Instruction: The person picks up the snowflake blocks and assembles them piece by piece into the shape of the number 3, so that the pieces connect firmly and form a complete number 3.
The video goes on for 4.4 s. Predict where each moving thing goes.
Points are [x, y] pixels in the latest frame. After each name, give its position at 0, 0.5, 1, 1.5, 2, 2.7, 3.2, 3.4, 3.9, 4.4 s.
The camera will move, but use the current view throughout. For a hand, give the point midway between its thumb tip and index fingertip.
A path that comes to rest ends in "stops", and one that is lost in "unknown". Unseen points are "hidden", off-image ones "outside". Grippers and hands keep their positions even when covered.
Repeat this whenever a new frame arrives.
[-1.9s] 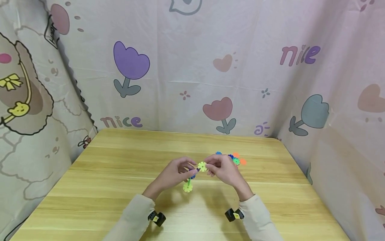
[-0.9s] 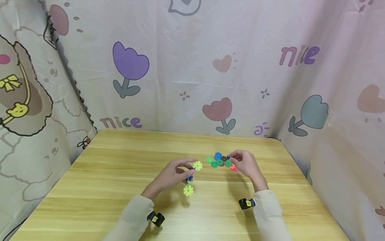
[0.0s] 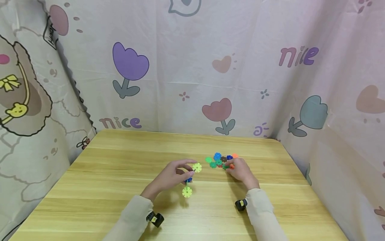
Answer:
green snowflake block: [226, 167] [223, 169] [222, 171] [217, 167] [214, 166] [208, 166] [205, 167] [205, 167] [204, 168] [202, 167]
right hand: [222, 170] [220, 172] [219, 171] [213, 168] [210, 167] [205, 169] [203, 170] [203, 171] [201, 172] [200, 172]

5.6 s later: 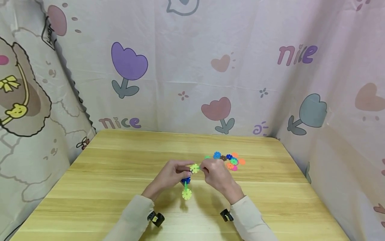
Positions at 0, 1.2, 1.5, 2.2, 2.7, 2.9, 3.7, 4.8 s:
orange snowflake block: [230, 165] [230, 165] [230, 165] [230, 166] [230, 166] [229, 167] [219, 171] [204, 169]
right hand: [200, 171] [196, 171] [195, 172] [215, 163] [226, 169] [225, 170] [215, 170] [200, 168]

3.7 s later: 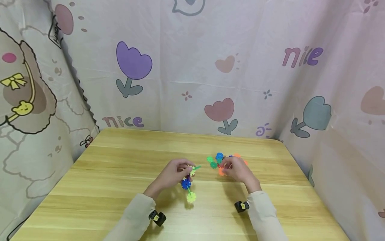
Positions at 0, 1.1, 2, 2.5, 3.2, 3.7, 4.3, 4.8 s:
orange snowflake block: [222, 171] [207, 170] [206, 172] [205, 174] stops
right hand: [218, 171] [203, 168] [202, 171] [201, 173] [201, 173] [200, 172] [200, 174] [200, 176]

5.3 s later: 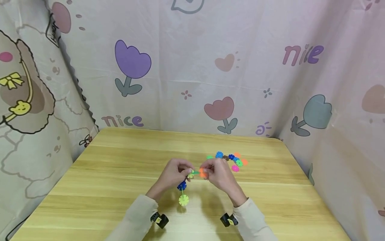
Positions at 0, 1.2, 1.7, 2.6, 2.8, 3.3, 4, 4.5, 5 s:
chain of joined snowflake blocks: [182, 186] [190, 187] [178, 200] [180, 193] [184, 184] [189, 174] [187, 186] [190, 180] [188, 179]
yellow snowflake block: [191, 175] [196, 177] [197, 172] [200, 169] [200, 170] [201, 169] stops
green snowflake block: [196, 173] [201, 170] [203, 169] [206, 166] stops
orange snowflake block: [203, 173] [206, 167] [208, 166] [212, 164] stops
left hand: [189, 173] [196, 172] [189, 178] [172, 192] [174, 186] [182, 179] [184, 181] [187, 171] [190, 174]
right hand: [200, 172] [202, 166] [204, 165] [208, 163] stops

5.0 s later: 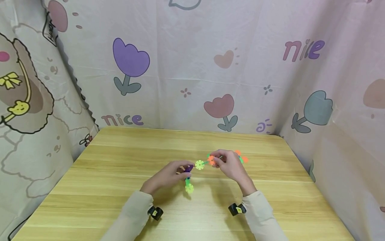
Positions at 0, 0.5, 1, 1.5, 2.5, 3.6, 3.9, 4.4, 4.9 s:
chain of joined snowflake blocks: [188, 177] [188, 177] [186, 180] [185, 178] [183, 189] [189, 177] stops
yellow snowflake block: [200, 165] [199, 166] [198, 171] [196, 170] [194, 179] [199, 168] [199, 168] [202, 164] [199, 168]
green snowflake block: [206, 163] [205, 164] [203, 167] [202, 168] [198, 173] [204, 165] [205, 166] [208, 162] [205, 165]
orange snowflake block: [212, 160] [211, 161] [209, 164] [209, 166] [202, 168] [210, 162] [210, 164] [214, 160] [210, 163]
right hand: [208, 159] [207, 161] [204, 164] [203, 165] [200, 167] [206, 160] [204, 163] [208, 160] [204, 163]

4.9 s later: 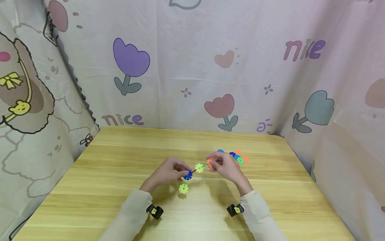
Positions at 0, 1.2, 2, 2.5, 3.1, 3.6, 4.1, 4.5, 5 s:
chain of joined snowflake blocks: [188, 177] [187, 174] [185, 175] [186, 179] [185, 185] [183, 186] [182, 184] [182, 188] [181, 187]
yellow snowflake block: [199, 168] [199, 166] [197, 168] [196, 171] [196, 175] [194, 175] [194, 174] [193, 180] [193, 178]
green snowflake block: [205, 165] [205, 164] [203, 166] [202, 168] [201, 170] [199, 172] [198, 170] [198, 176] [197, 174]
orange snowflake block: [211, 163] [211, 162] [208, 165] [208, 165] [207, 167] stops
right hand: [205, 163] [205, 162] [202, 164] [200, 166] [196, 173] [196, 173] [193, 174] stops

